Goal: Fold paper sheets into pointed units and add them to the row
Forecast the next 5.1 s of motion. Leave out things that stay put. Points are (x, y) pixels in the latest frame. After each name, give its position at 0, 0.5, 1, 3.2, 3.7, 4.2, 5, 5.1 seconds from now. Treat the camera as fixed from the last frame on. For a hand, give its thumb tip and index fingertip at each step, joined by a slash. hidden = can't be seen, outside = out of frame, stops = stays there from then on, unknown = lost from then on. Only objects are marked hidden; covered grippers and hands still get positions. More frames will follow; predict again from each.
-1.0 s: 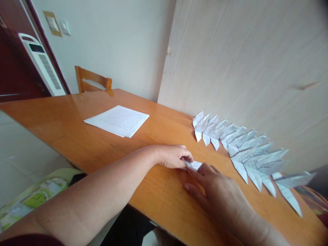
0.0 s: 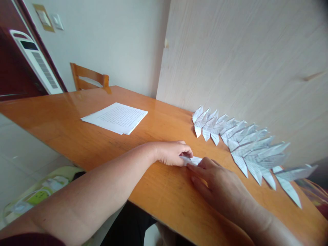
folded white paper unit: (194, 161) (192, 161) (195, 163) (171, 233) hidden hidden hidden hidden
right hand: (197, 177)/(189, 171) (198, 178)/(189, 173) (210, 162)/(201, 159) outside/(169, 234) unknown

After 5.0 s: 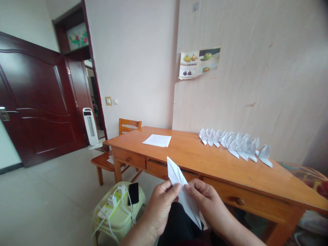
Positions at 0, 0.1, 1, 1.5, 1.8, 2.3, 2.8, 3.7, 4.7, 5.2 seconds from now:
folded white paper unit: (183, 192) (184, 192) (184, 180) (179, 184) (182, 189) (186, 194) (184, 193) stops
left hand: (181, 185)/(184, 189) (181, 185)/(184, 188) (183, 186)/(180, 186) (181, 184)/(181, 182) (181, 185)/(182, 180) (187, 190)/(186, 186) (184, 188)/(184, 185) (183, 189)/(183, 181) (183, 188)/(184, 182) (182, 189)/(178, 187)
right hand: (187, 187)/(188, 198) (187, 186)/(189, 197) (187, 187)/(191, 198) (181, 197)/(183, 193) (189, 186)/(186, 188) (188, 188)/(189, 197) (188, 187)/(187, 193) (190, 187)/(191, 191) stops

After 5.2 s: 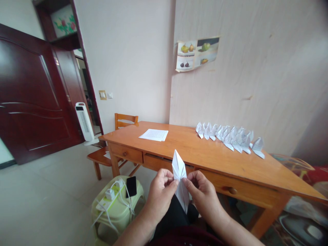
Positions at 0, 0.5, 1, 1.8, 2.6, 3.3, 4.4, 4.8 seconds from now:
folded white paper unit: (181, 182) (180, 181) (179, 180) (178, 178) (180, 185) (180, 188) stops
left hand: (178, 180)/(173, 179) (178, 180)/(176, 182) (177, 179)/(175, 182) (178, 179)/(175, 182) (177, 179)/(176, 179) (177, 182)/(177, 182) (178, 180)/(178, 184) (179, 181)/(179, 181)

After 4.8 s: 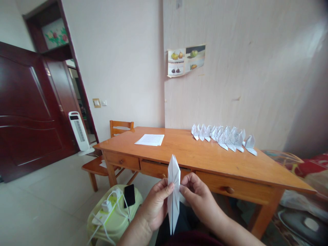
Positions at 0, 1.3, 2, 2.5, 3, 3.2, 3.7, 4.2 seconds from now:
folded white paper unit: (174, 193) (177, 186) (177, 183) (178, 186) (176, 186) (176, 186) (176, 184) (172, 181)
left hand: (175, 185)/(175, 186) (176, 187)/(176, 190) (176, 189)/(176, 189) (177, 187)/(178, 189) (173, 183)/(174, 187) (174, 183)/(174, 186) (174, 183)/(176, 183) (173, 186)/(174, 179)
right hand: (179, 186)/(184, 189) (179, 187)/(184, 194) (178, 189)/(180, 197) (181, 186)/(180, 196) (180, 185)/(183, 193) (180, 186)/(184, 194) (181, 185)/(183, 192) (180, 194)/(176, 192)

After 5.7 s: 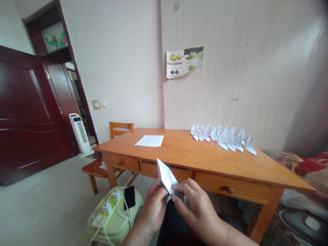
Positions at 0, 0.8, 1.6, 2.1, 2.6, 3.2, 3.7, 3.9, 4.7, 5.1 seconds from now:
folded white paper unit: (170, 182) (175, 186) (175, 190) (175, 192) (176, 194) (178, 196) (179, 197) (179, 197) stops
left hand: (171, 187)/(172, 182) (174, 189)/(174, 181) (176, 187)/(177, 184) (176, 187)/(178, 185) (178, 190)/(182, 189) (181, 193)/(184, 193) (182, 193)/(184, 195) (182, 195)/(184, 195) (184, 196)/(185, 198) (185, 198)/(185, 200)
right hand: (176, 199)/(173, 192) (181, 188)/(181, 192) (180, 185)/(181, 191) (177, 186)/(177, 186) (177, 184)/(183, 193) (179, 182)/(183, 190) (181, 180)/(184, 187) (181, 178)/(185, 185) (184, 172)/(186, 177) (186, 167)/(188, 173)

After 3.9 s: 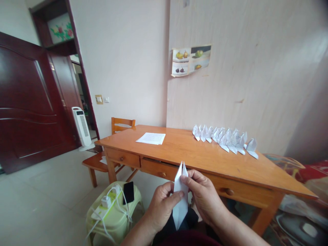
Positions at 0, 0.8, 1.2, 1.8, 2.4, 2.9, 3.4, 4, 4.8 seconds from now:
folded white paper unit: (180, 195) (182, 195) (183, 195) (182, 195) (182, 194) (185, 196) (182, 195) (178, 192) (173, 191)
left hand: (184, 193)/(185, 194) (185, 195)/(186, 197) (186, 196)/(185, 198) (184, 193)/(185, 194) (185, 192)/(185, 198) (188, 196)/(185, 204) (185, 193)/(182, 200) (181, 187)/(183, 188) (173, 181)/(174, 182)
right hand: (183, 176)/(186, 183) (187, 170)/(188, 175) (189, 166)/(191, 172) (184, 179)/(183, 181) (181, 178)/(184, 183) (186, 167)/(188, 172) (190, 165)/(187, 169) (183, 176)/(184, 188) (176, 188)/(181, 202)

